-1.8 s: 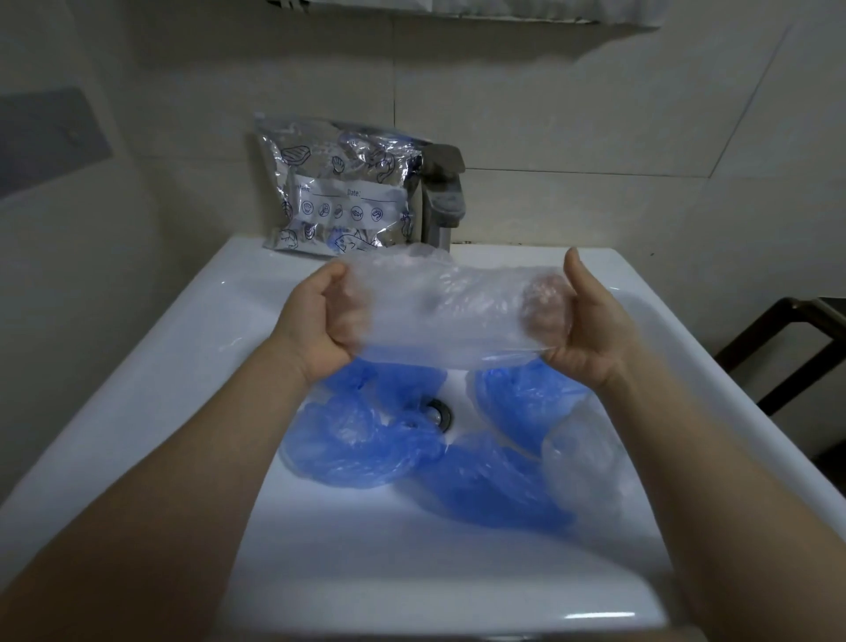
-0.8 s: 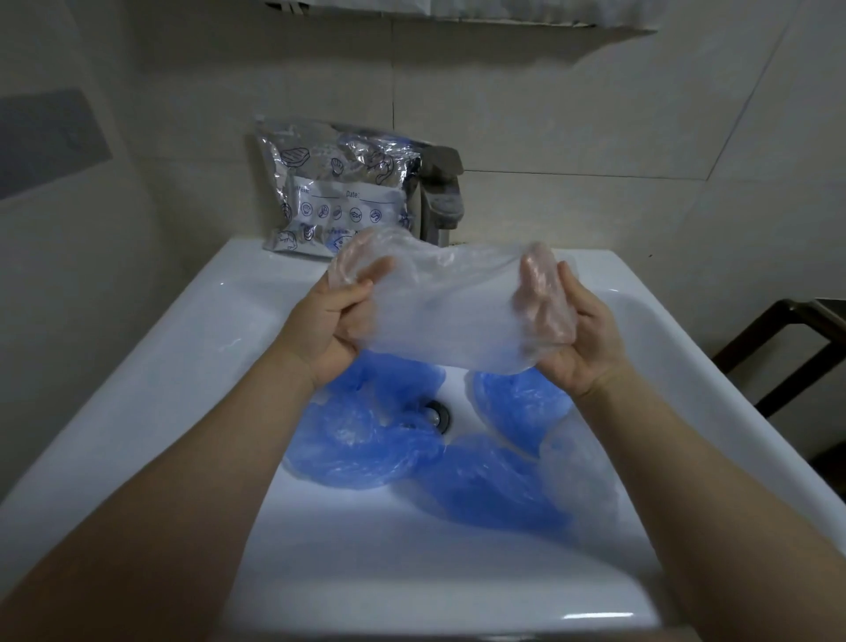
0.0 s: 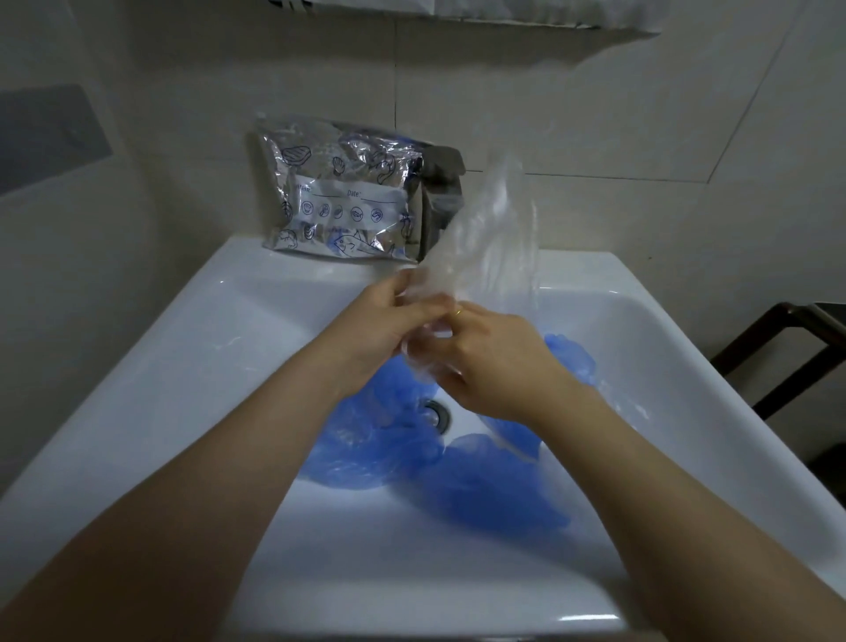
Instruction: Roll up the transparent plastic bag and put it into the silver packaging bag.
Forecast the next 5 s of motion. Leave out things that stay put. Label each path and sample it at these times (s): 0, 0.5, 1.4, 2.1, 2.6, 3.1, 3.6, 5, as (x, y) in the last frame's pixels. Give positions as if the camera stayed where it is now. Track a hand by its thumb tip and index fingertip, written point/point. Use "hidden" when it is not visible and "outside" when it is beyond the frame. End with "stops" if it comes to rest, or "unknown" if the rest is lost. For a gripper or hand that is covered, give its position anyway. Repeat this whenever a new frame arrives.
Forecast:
transparent plastic bag: (482, 258) (427, 240) (472, 225) (470, 250) (461, 252) (476, 229) (487, 356) (468, 361)
left hand: (454, 299)/(453, 292) (426, 265)/(436, 276) (443, 304)/(442, 312) (409, 310)/(428, 296) (423, 305)/(427, 309) (421, 312)/(428, 304) (404, 293)/(417, 329) (427, 314)/(434, 318)
right hand: (437, 358)/(415, 356) (429, 348)/(415, 330) (481, 298)/(482, 304) (498, 306)/(473, 303) (488, 301)/(484, 301) (495, 297)/(498, 294) (542, 295)/(513, 327) (513, 315)/(495, 316)

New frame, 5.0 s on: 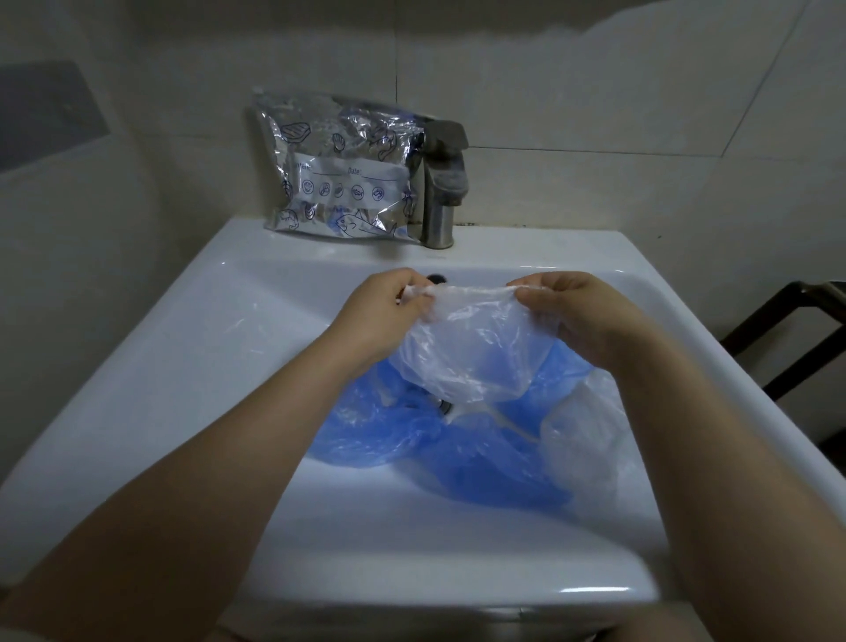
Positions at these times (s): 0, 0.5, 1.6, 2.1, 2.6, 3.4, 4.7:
transparent plastic bag: (471, 340) (460, 342) (463, 320) (456, 316) (462, 316) (465, 309) (459, 300)
left hand: (429, 293)/(436, 297) (412, 301)/(450, 292) (422, 295)/(436, 271) (434, 294)/(437, 275) (429, 292)/(422, 294) (443, 310)/(450, 283) (444, 311)/(431, 300)
right hand: (516, 294)/(498, 295) (515, 310)/(492, 306) (520, 293)/(503, 288) (489, 288)/(490, 301) (501, 292)/(500, 309) (498, 301)/(502, 299) (478, 299)/(487, 294)

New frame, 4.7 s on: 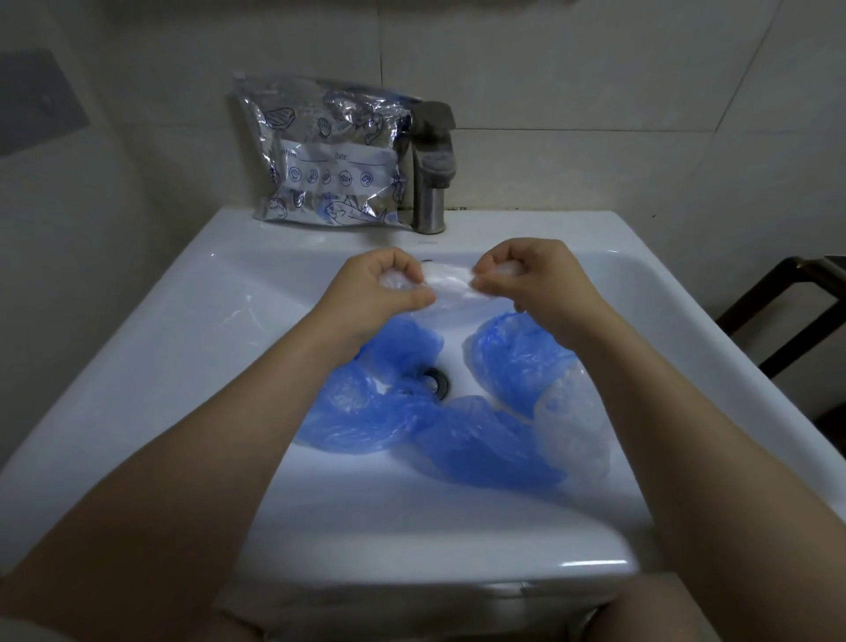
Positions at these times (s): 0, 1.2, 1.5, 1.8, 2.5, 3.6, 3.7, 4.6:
transparent plastic bag: (449, 283) (425, 275) (426, 280) (412, 286) (401, 276) (433, 290) (433, 296) (427, 289)
left hand: (435, 295)/(420, 284) (376, 234)/(389, 238) (398, 241)/(395, 263) (386, 282)/(397, 272) (410, 272)/(388, 250) (436, 273)/(441, 273) (432, 279)/(447, 277) (436, 297)/(438, 283)
right hand: (468, 282)/(477, 277) (457, 307)/(449, 332) (446, 308)/(438, 332) (436, 320)/(424, 343) (432, 345)/(419, 270) (429, 298)/(435, 299) (423, 305)/(430, 294) (431, 302)/(438, 295)

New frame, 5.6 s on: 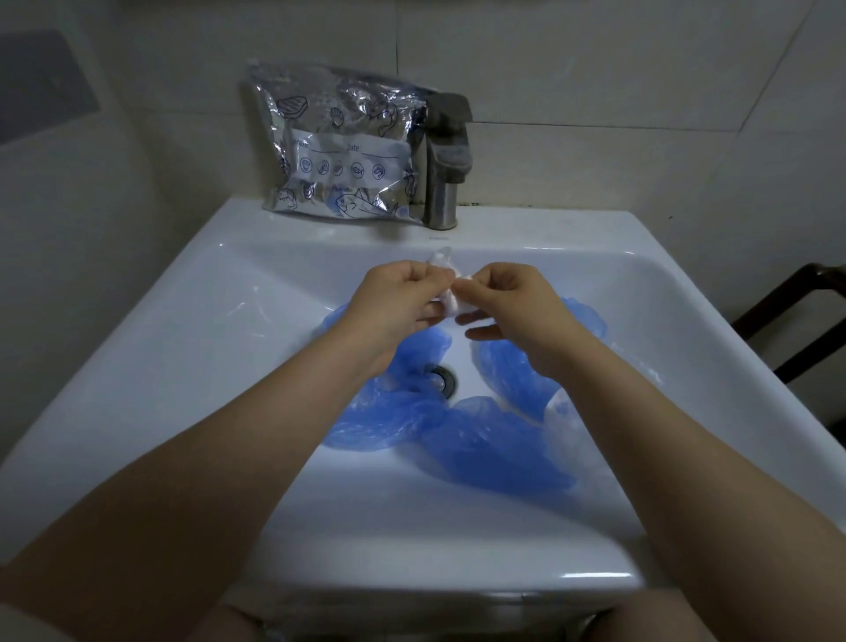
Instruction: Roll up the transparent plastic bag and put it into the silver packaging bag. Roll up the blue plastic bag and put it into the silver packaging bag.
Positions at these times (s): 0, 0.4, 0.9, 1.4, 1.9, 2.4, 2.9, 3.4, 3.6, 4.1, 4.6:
transparent plastic bag: (451, 286) (445, 286) (449, 283) (465, 288) (465, 269) (434, 257) (406, 92) (373, 38) hidden hidden hidden
left hand: (450, 273)/(453, 279) (435, 273)/(439, 267) (451, 283)/(460, 276) (463, 267)/(469, 266) (459, 268)/(467, 251) (433, 242)/(430, 233) (375, 122)/(385, 103) (351, 68)/(357, 76) (354, 100)/(360, 104) (350, 108)/(355, 100) (388, 184)/(402, 173)
right hand: (451, 281)/(464, 296) (447, 307)/(438, 276) (451, 281)/(451, 283) (467, 271)/(479, 279) (465, 275)/(448, 285) (436, 258)/(439, 258) (416, 97)/(417, 102) (377, 25)/(381, 9) (369, 92)/(359, 91) (360, 56)/(345, 63) (456, 309)/(447, 304)

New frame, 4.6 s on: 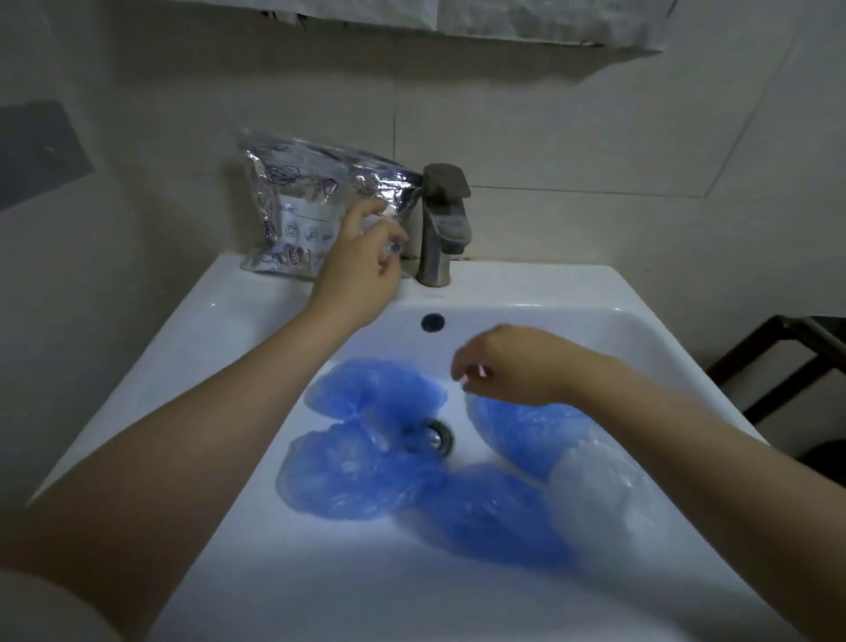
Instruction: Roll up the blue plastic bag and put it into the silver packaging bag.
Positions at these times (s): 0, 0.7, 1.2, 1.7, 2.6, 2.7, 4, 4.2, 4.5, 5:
blue plastic bag: (529, 426) (499, 351) (491, 321) (485, 327) (493, 378) (483, 383) (462, 351) (465, 360) (461, 351) (468, 345)
transparent plastic bag: (605, 507) (605, 507) (493, 420) (471, 461) stops
blue plastic bag: (492, 518) (492, 518) (410, 472) (387, 508) stops
left hand: (390, 253)/(402, 241) (576, 534)/(623, 462) (421, 380)/(408, 394) (367, 340)/(365, 299) (449, 363)/(477, 334) (444, 378)/(467, 362) (365, 318)/(376, 316) (346, 309)/(361, 305) (353, 293)/(379, 289) (388, 305)/(415, 293)
right hand: (458, 376)/(449, 369) (506, 351)/(508, 345) (490, 339)/(483, 328) (487, 328)/(490, 308) (477, 375)/(475, 372) (465, 380)/(464, 391) (543, 301)/(531, 302) (542, 321)/(524, 324) (572, 309)/(539, 302) (572, 297)/(518, 299)

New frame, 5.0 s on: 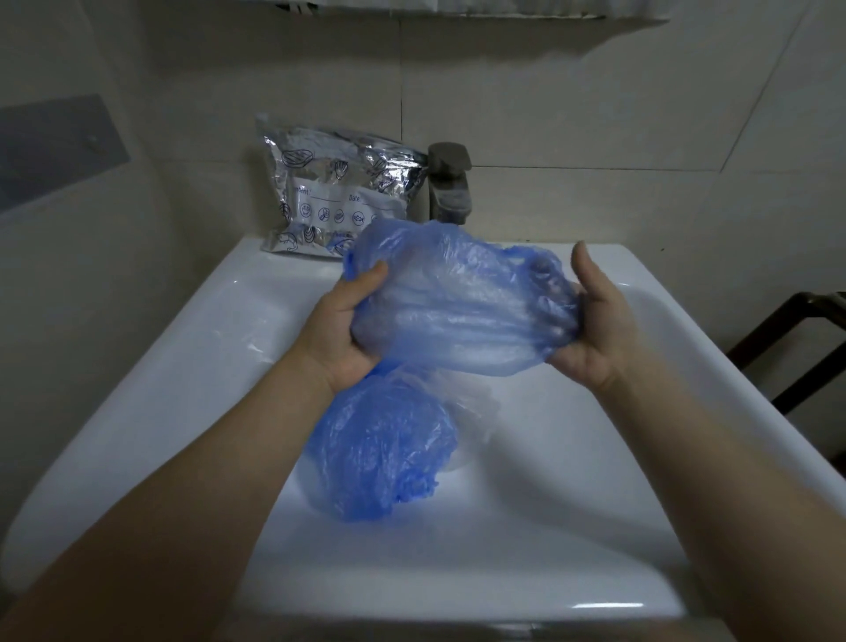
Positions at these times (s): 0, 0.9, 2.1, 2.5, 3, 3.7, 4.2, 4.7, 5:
blue plastic bag: (460, 299) (596, 226) (475, 237) (463, 244) (490, 244) (500, 332) (471, 361) (472, 325) (466, 319)
left hand: (387, 265)/(414, 256) (408, 268)/(429, 262) (439, 289)/(450, 300) (424, 296)/(432, 307) (419, 302)/(422, 284) (421, 308)/(439, 288) (416, 270)/(413, 319) (435, 312)/(436, 286) (425, 316)/(433, 290)
right hand: (561, 252)/(512, 260) (594, 216)/(586, 218) (486, 298)/(485, 302) (489, 311)/(479, 310) (509, 279)/(495, 281) (530, 290)/(544, 309) (509, 278)/(508, 325) (525, 277)/(513, 277) (519, 293)/(505, 287)

